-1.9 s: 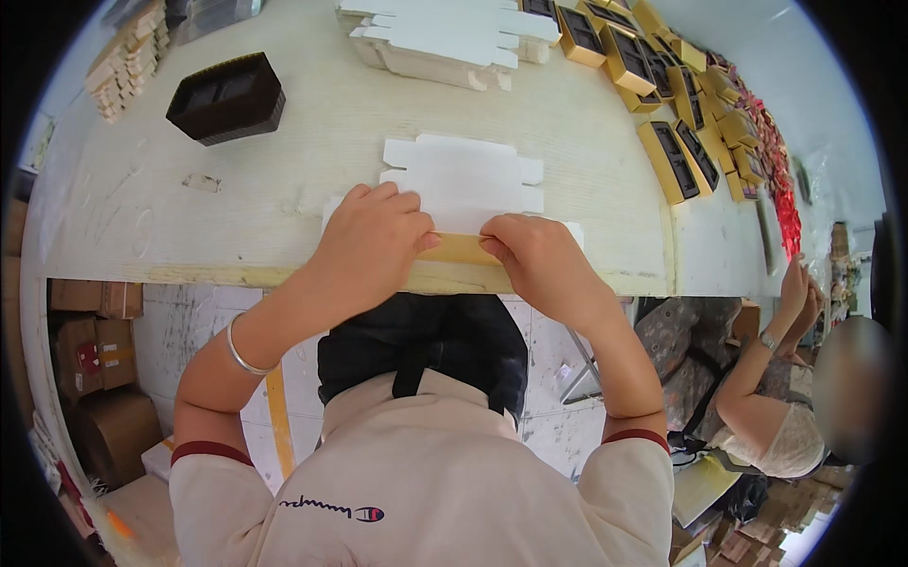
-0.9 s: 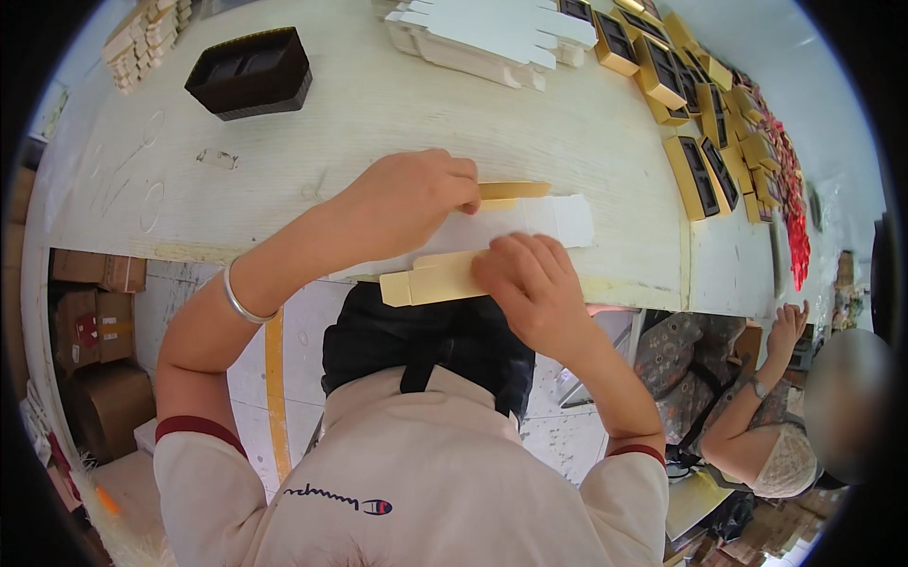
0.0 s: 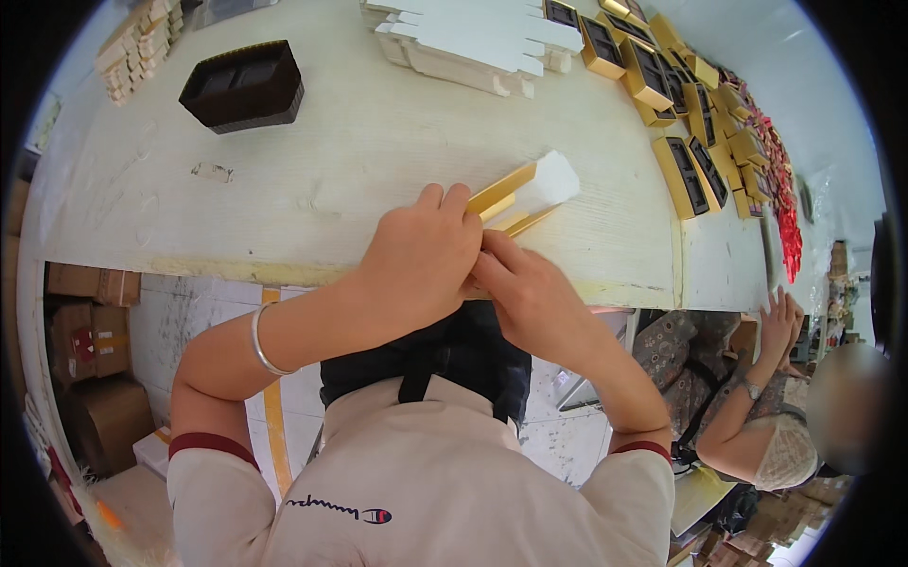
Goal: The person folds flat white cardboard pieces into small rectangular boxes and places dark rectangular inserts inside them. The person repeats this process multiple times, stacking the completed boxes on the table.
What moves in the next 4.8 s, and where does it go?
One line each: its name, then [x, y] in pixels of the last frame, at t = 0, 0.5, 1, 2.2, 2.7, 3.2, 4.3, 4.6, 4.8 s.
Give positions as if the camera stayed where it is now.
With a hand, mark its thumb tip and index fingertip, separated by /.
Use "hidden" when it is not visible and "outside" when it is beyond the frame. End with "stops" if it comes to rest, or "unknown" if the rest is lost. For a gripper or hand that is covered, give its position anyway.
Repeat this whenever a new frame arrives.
gold and white cardboard box: [482, 220] [474, 222] [474, 226] [476, 208] [473, 210] [465, 234] [468, 222] stops
left hand: [459, 282]/[451, 242] [413, 297]/[435, 269] [453, 315]/[450, 280] [463, 263]/[478, 221] [457, 284]/[448, 273] [421, 295]/[409, 271] [458, 291]/[464, 280] [453, 302]/[461, 281] [462, 294]/[474, 249]
right hand: [477, 295]/[479, 267] [470, 308]/[485, 283] [493, 308]/[496, 294] [476, 275]/[485, 261] [475, 292]/[477, 276] [517, 288]/[510, 252] [489, 306]/[485, 280] [490, 322]/[483, 302] [482, 286]/[490, 263]

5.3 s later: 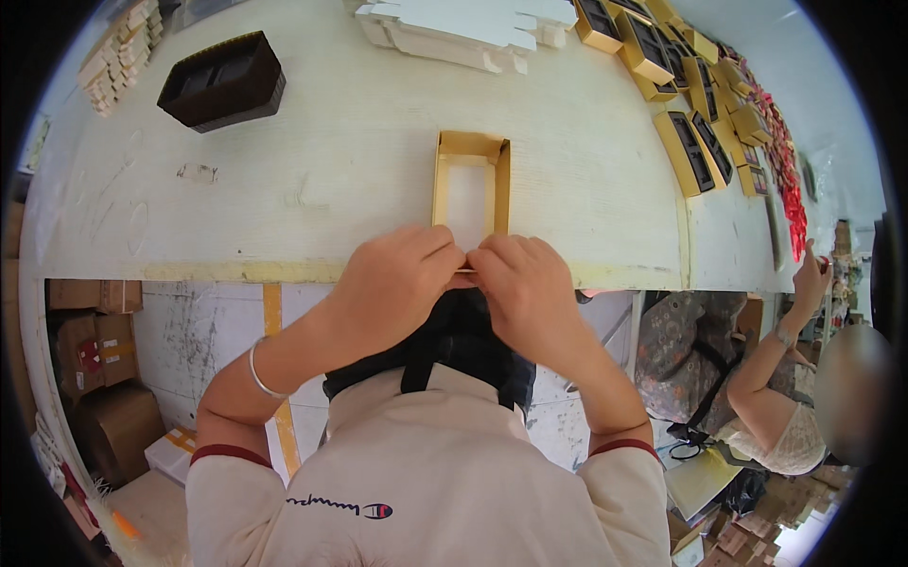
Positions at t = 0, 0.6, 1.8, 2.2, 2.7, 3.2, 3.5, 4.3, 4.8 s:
gold and white cardboard box: [471, 203] [458, 231] [469, 219] [481, 214] [443, 214] [469, 242] [435, 210] [451, 223] [432, 227]
dark plastic insert tray: hidden hidden [211, 75] [197, 68] [529, 196] [469, 216] [526, 229] [450, 205] [435, 216]
left hand: [459, 280]/[447, 268] [426, 282]/[443, 222] [427, 263]/[432, 180] [431, 262]/[432, 177] [419, 257]/[418, 156] [419, 253]/[462, 145] [415, 250]/[459, 145] [450, 274]/[482, 164] [428, 294]/[467, 164]
right hand: [474, 282]/[478, 263] [517, 266]/[486, 179] [276, 77]/[274, 61] [243, 71]/[260, 61] [607, 134]/[597, 154] [525, 273]/[504, 197] [569, 287]/[547, 227] [500, 261]/[479, 230] [512, 249]/[467, 232]

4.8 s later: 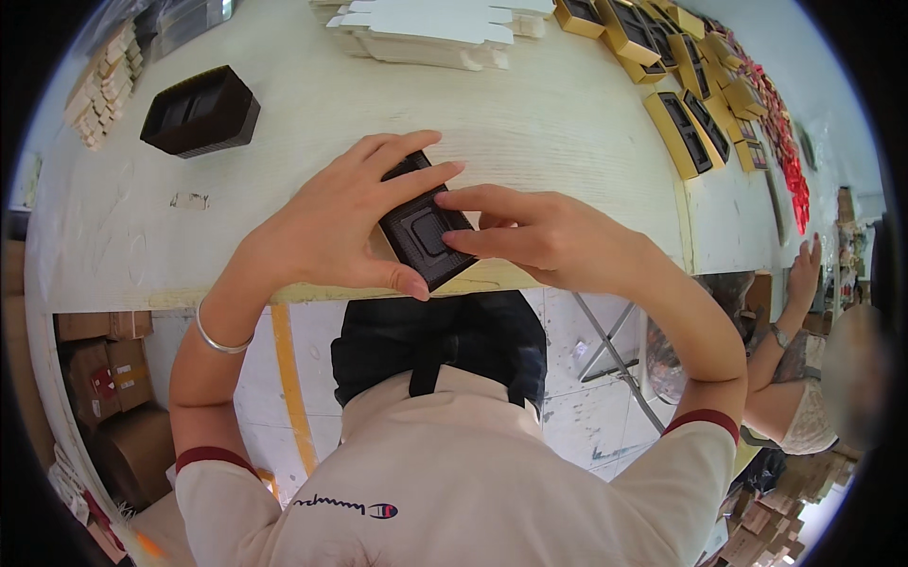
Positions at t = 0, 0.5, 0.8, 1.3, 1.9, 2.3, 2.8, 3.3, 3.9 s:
gold and white cardboard box: [426, 234] [429, 227] [417, 231] [418, 214] [661, 139] stops
dark plastic insert tray: [426, 224] [428, 214] [411, 212] [421, 199] [670, 134] stops
gold and white cardboard box: hidden hidden hidden outside outside outside outside outside [427, 211]
left hand: [425, 303]/[453, 169] [427, 263]/[443, 174] [417, 265]/[440, 183] [405, 243]/[423, 162] [421, 53]/[421, 21] [408, 32]/[406, 33] [415, 28]/[396, 20] outside [417, 257]/[421, 238]
right hand: [507, 251]/[458, 238] [465, 279]/[453, 237] [451, 293]/[446, 237] [446, 262]/[458, 181] [608, 169]/[619, 119] [563, 178]/[564, 145] [565, 172]/[567, 143] [570, 164]/[582, 121] [497, 256]/[493, 232]

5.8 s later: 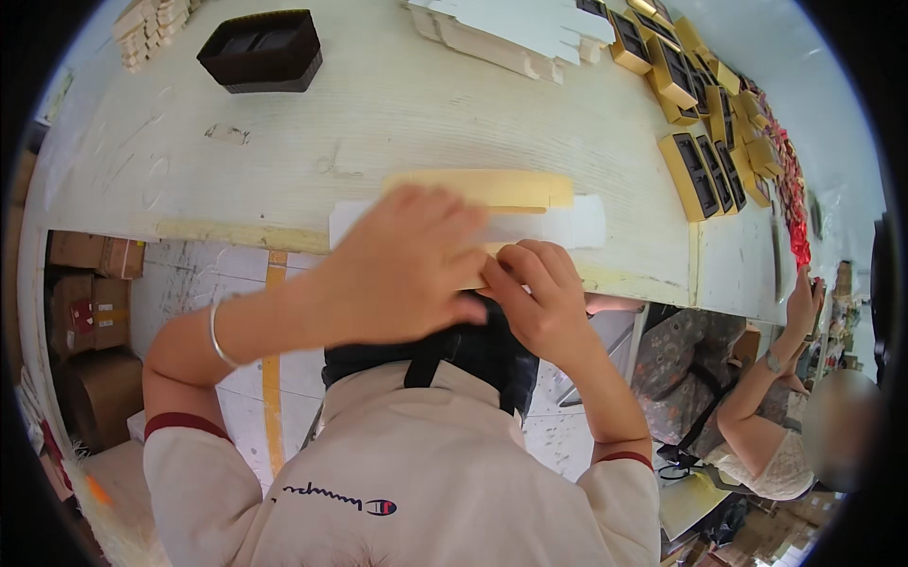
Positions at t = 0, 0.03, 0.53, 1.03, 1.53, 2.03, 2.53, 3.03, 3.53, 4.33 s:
gold and white cardboard box: [471, 224] [469, 227] [476, 212] [471, 208] [474, 207] [467, 189] [472, 190] [473, 185] [475, 176] [475, 225]
left hand: [456, 260]/[467, 252] [458, 281]/[469, 273] [458, 231]/[459, 200] [421, 206]/[466, 178] [418, 294]/[440, 258] [454, 263]/[449, 251] [465, 242]/[468, 201] [449, 254]/[444, 242] [444, 265]/[441, 219] [395, 248]/[429, 156]
right hand: [482, 290]/[484, 262] [480, 289]/[481, 262] [491, 252]/[493, 246] [483, 278]/[474, 255] [473, 273]/[486, 259] [487, 309]/[475, 257] [477, 250]/[489, 220] [471, 263]/[467, 241] [490, 271]/[476, 216] [546, 269]/[559, 216]

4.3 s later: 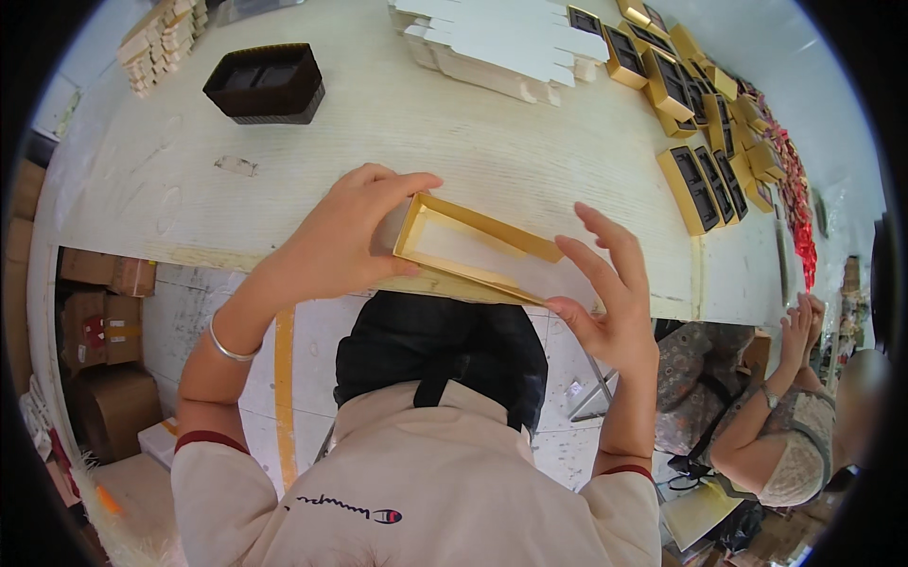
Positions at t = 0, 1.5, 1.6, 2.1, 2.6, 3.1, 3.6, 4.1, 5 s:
gold and white cardboard box: [480, 252] [495, 247] [495, 240] [495, 232] [504, 234] [473, 234] [462, 233] [449, 229] [477, 259]
dark plastic insert tray: hidden hidden hidden hidden hidden hidden [251, 73] [239, 61] [487, 234]
left hand: [404, 274]/[434, 186] [483, 316]/[480, 274] [479, 296]/[484, 263] [484, 302]/[478, 292] [464, 308]/[458, 285] [416, 286]/[410, 259] [438, 272]/[430, 190] [445, 270]/[438, 183] [424, 259]/[458, 180]
right hand: [548, 293]/[559, 243] [503, 323]/[504, 307] [499, 311]/[502, 299] [498, 304]/[499, 283] [490, 306]/[497, 294] [540, 95]/[558, 61] [333, 83]/[342, 45] [279, 77]/[289, 72] [556, 258]/[556, 208]

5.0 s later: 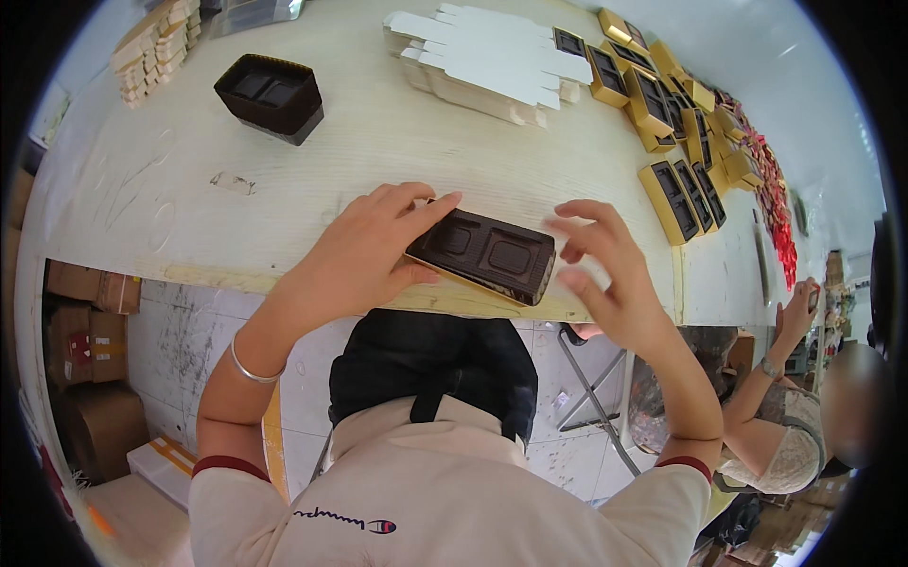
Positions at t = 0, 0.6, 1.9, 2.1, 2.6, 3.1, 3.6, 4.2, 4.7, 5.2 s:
gold and white cardboard box: [475, 276] [461, 258] [677, 203] stops
dark plastic insert tray: [482, 252] [460, 244] [682, 200] stops
dark plastic insert tray: [268, 85] [268, 85] [261, 71] [320, 45] [355, 88] [264, 95] [245, 94] stops
gold and white cardboard box: [490, 54] [490, 54] [490, 54] [490, 54] [490, 54] [492, 41] [484, 193] [479, 244] [476, 234] [478, 267]
left hand: [419, 277]/[452, 201] [472, 317]/[486, 213] [252, 101]/[226, 94] [299, 107]/[272, 97] [370, 136]/[375, 122] [303, 88]/[283, 69] [451, 280]/[467, 248] [445, 317]/[456, 294] [472, 311]/[462, 282] [461, 216]/[471, 211]
right hand: [548, 273]/[547, 226] [485, 343]/[492, 269] [622, 200]/[632, 160] [589, 243]/[606, 192] [512, 109]/[520, 76] [502, 86]/[515, 93] [520, 284]/[521, 276] [503, 334]/[507, 305] [509, 281]/[501, 246] [529, 344]/[535, 310]

